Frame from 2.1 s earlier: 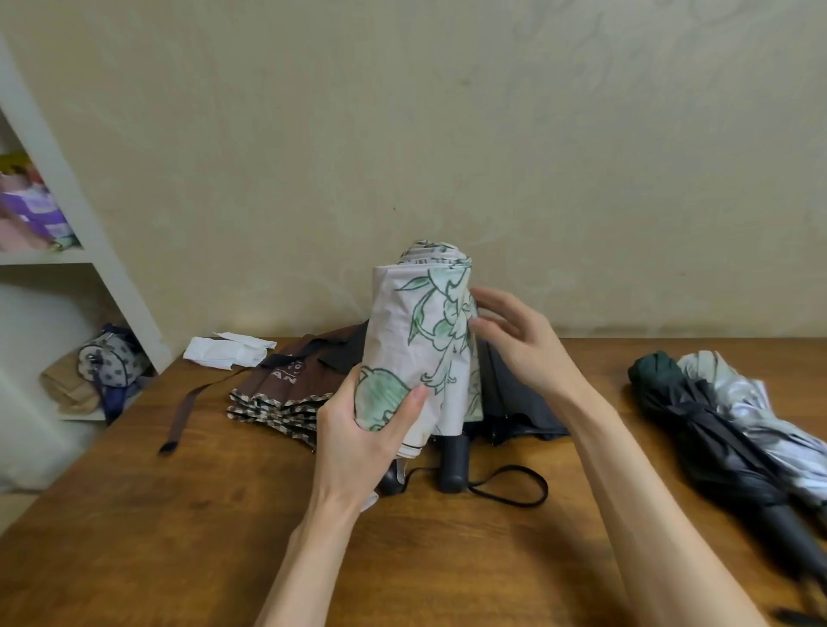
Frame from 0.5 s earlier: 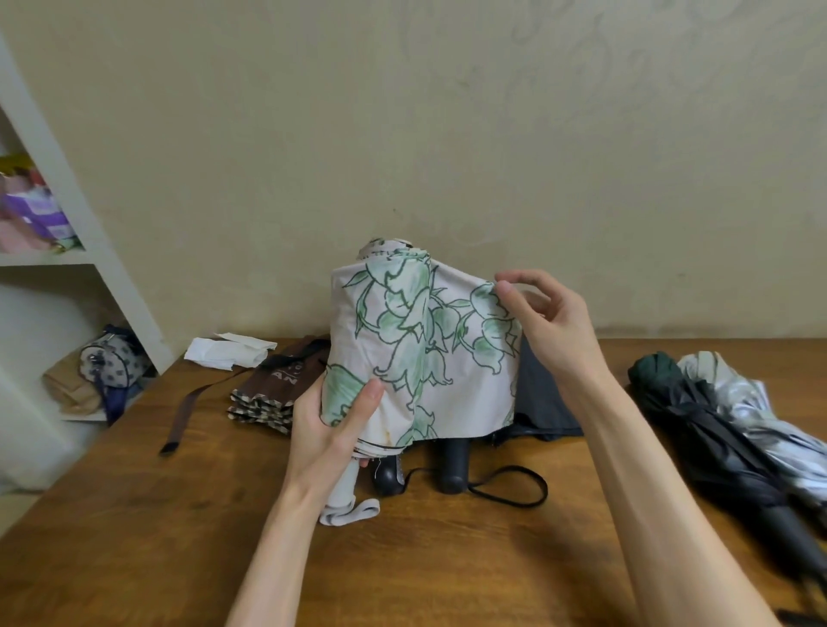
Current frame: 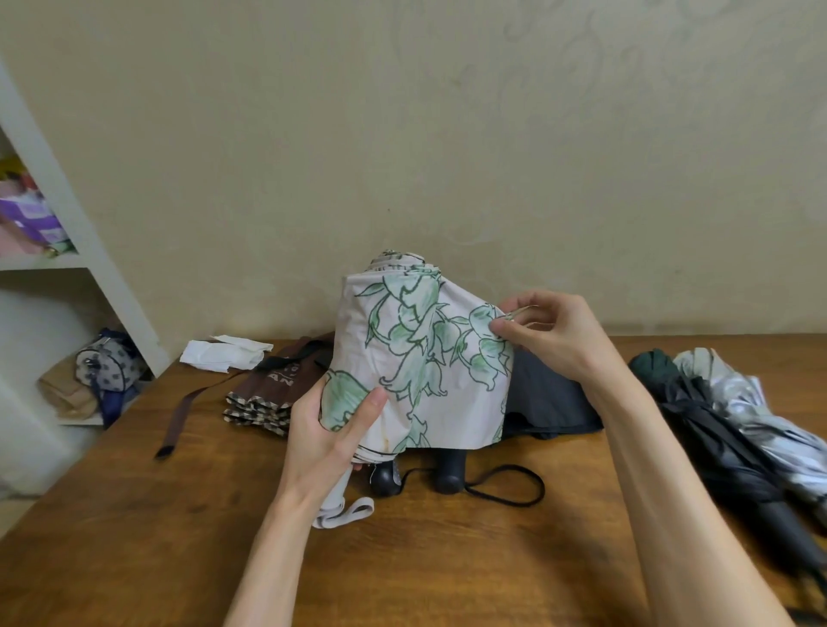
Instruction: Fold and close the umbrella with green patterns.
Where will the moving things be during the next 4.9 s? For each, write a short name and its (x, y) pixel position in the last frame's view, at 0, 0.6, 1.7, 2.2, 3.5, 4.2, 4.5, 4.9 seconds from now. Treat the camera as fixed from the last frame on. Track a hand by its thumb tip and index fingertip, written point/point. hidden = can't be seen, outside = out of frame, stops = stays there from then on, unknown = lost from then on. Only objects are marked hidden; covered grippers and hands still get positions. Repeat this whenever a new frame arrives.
white umbrella with green floral pattern: (395, 368) (392, 369) (376, 355) (358, 345) (411, 365) (441, 377) stops
left hand: (381, 389)/(376, 372) (374, 390)/(371, 375) (361, 374)/(357, 373) (344, 369)/(343, 373) (421, 389)/(411, 359) (419, 398)/(420, 366) (416, 385)/(374, 327) (460, 408)/(409, 328)
right hand: (494, 325)/(502, 316) (505, 307)/(495, 319) (480, 305)/(471, 309) (450, 358)/(447, 355) (417, 317)/(418, 298) (444, 301)/(486, 273) (463, 296)/(503, 276) (423, 295)/(455, 275)

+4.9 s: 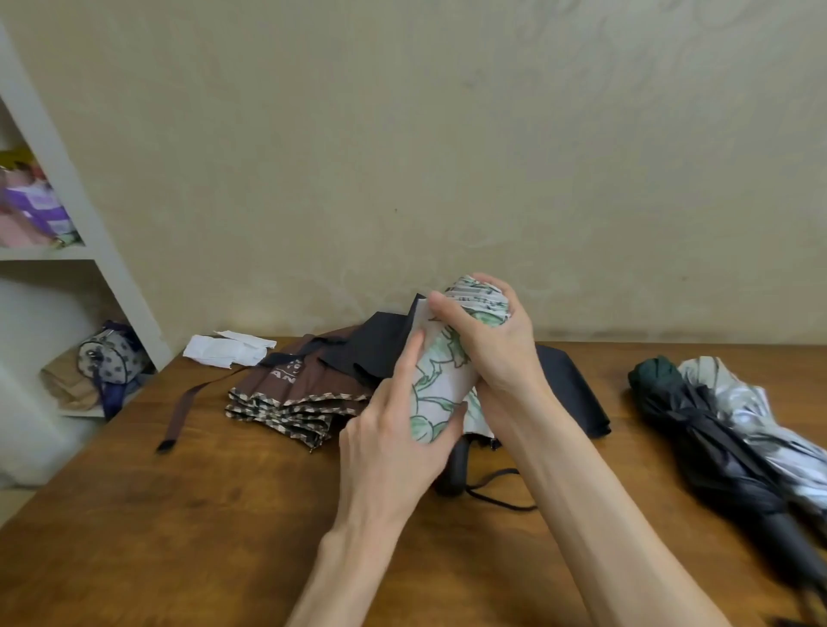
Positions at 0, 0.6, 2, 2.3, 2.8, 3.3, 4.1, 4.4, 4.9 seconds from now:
white umbrella with green floral pattern: (443, 375) (384, 377) (402, 384) (404, 383) (405, 388) (401, 392) (418, 400) (407, 396) (409, 393)
left hand: (464, 410)/(415, 328) (399, 374)/(365, 335) (409, 370)/(386, 329) (400, 392)/(378, 324) (416, 386)/(381, 329) (400, 375)/(375, 330) (409, 396)/(425, 375) (407, 390)/(412, 358) (418, 391)/(411, 354)
right hand: (430, 295)/(462, 276) (471, 316)/(468, 293) (436, 317)/(440, 311) (435, 326)/(421, 301) (441, 332)/(433, 304) (414, 354)/(419, 380) (436, 319)/(417, 302) (412, 364)/(433, 348) (431, 315)/(439, 321)

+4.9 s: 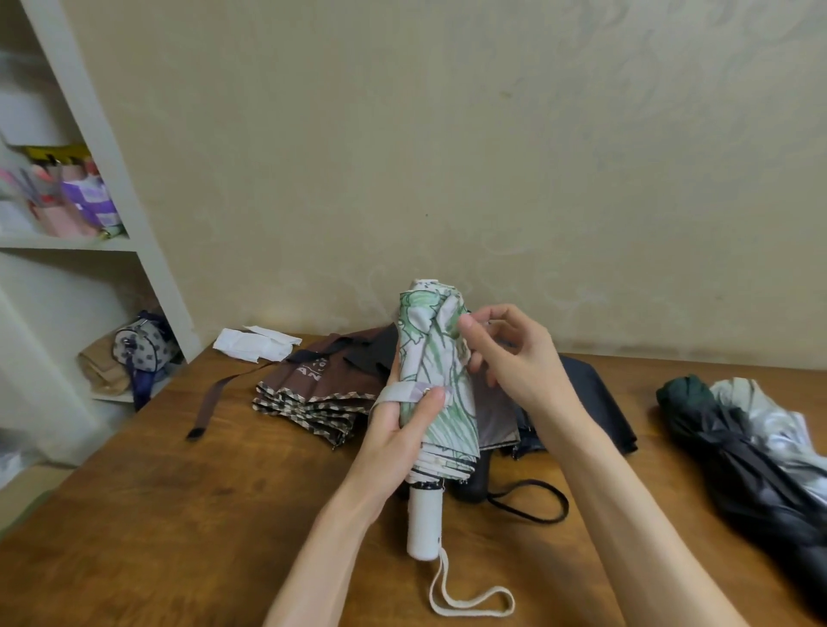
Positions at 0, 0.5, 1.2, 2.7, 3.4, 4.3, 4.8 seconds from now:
white umbrella with green floral pattern: (435, 397) (444, 414) (412, 355) (366, 327) (371, 327) (437, 368) (455, 375)
left hand: (445, 395)/(439, 358) (466, 413)/(455, 370) (405, 333)/(395, 309) (401, 317)/(388, 312) (414, 321)/(378, 303) (471, 381)/(463, 359) (472, 406)/(471, 349)
right hand: (461, 321)/(468, 327) (483, 309)/(484, 324) (426, 379)/(431, 333) (394, 387)/(407, 333) (407, 372)/(409, 343) (452, 345)/(437, 333) (434, 363)/(452, 329)

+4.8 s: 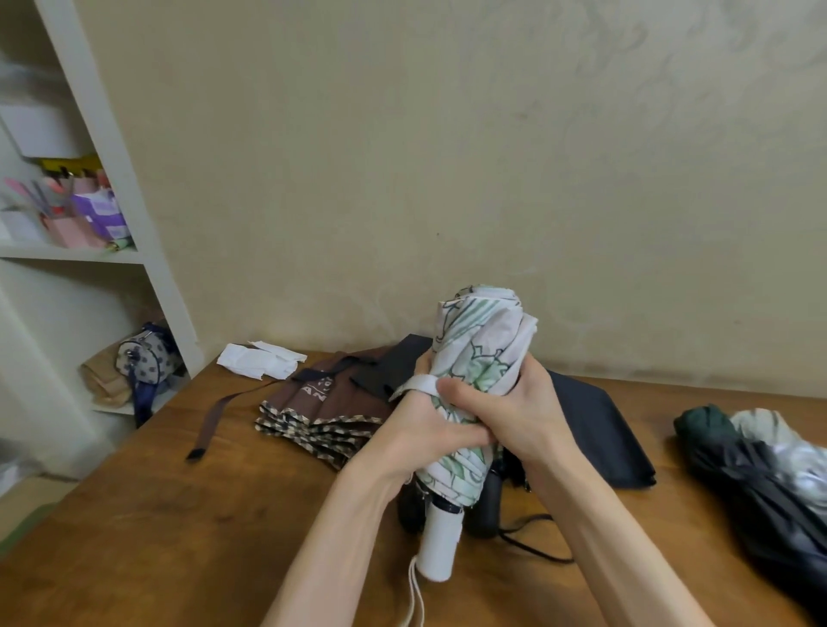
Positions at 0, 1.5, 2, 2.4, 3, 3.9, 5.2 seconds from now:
white umbrella with green floral pattern: (468, 403) (449, 362) (443, 376) (441, 378) (453, 368) (438, 353) (450, 349)
left hand: (485, 437)/(484, 376) (459, 350)/(458, 340) (440, 361)/(471, 363) (433, 364)/(469, 366) (465, 355)/(437, 348) (455, 356)/(441, 343) (475, 365)/(433, 334)
right hand: (446, 390)/(464, 355) (482, 362)/(466, 360) (480, 356)/(468, 363) (478, 357)/(466, 366) (485, 354)/(475, 361) (510, 352)/(497, 362) (480, 359)/(475, 367)

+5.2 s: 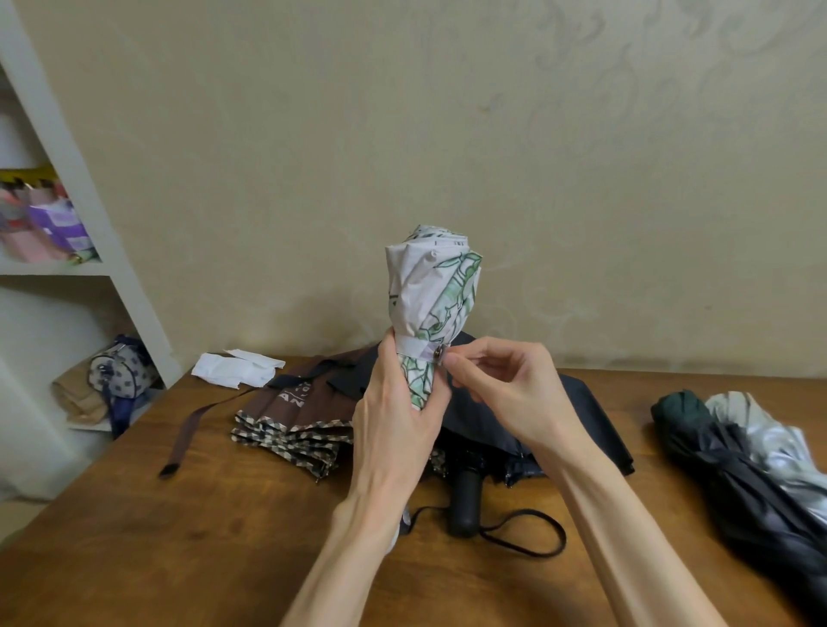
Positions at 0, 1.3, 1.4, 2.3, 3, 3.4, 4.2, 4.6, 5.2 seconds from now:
white umbrella with green floral pattern: (421, 349) (421, 350) (428, 353) (432, 358) (438, 352) (430, 347) (434, 356) (445, 357) (446, 361)
left hand: (447, 364)/(404, 334) (425, 362)/(416, 335) (434, 366)/(419, 335) (443, 378)/(410, 332) (460, 373)/(410, 320) (450, 368)/(398, 316) (447, 378)/(408, 328) (459, 380)/(433, 336) (458, 383)/(444, 340)
right hand: (452, 358)/(446, 366) (492, 360)/(511, 384) (483, 357)/(500, 384) (454, 376)/(444, 385) (449, 363)/(472, 389) (447, 371)/(455, 381) (451, 362)/(465, 364) (457, 367)/(449, 343) (449, 362)/(437, 343)

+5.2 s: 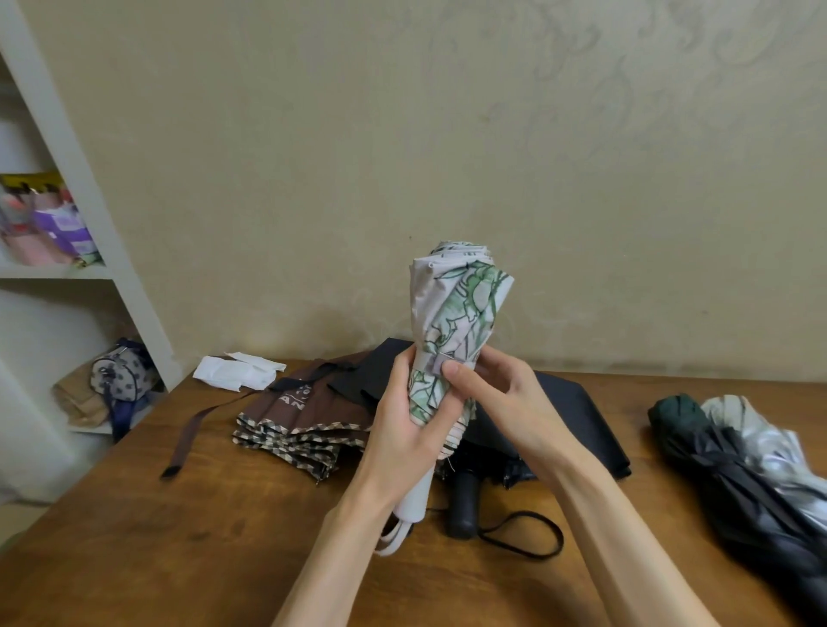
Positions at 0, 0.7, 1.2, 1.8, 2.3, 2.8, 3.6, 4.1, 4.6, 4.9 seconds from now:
white umbrella with green floral pattern: (445, 365) (441, 375) (459, 373) (470, 375) (469, 389) (469, 387) (476, 392) (477, 396) (605, 436) (691, 480)
left hand: (456, 386)/(443, 343) (424, 324)/(384, 299) (375, 314)/(384, 329) (381, 330)/(387, 333) (407, 335)/(391, 317) (383, 345)/(392, 325) (423, 394)/(410, 361) (434, 428)/(424, 351) (506, 423)/(509, 369) (536, 443)/(539, 411)
right hand: (447, 365)/(436, 347) (422, 380)/(449, 353) (439, 395)/(456, 354) (457, 402)/(471, 357) (461, 409)/(423, 342) (469, 415)/(438, 335) (471, 422)/(445, 350) (468, 428)/(443, 353) (579, 444)/(600, 392) (667, 490)/(693, 448)

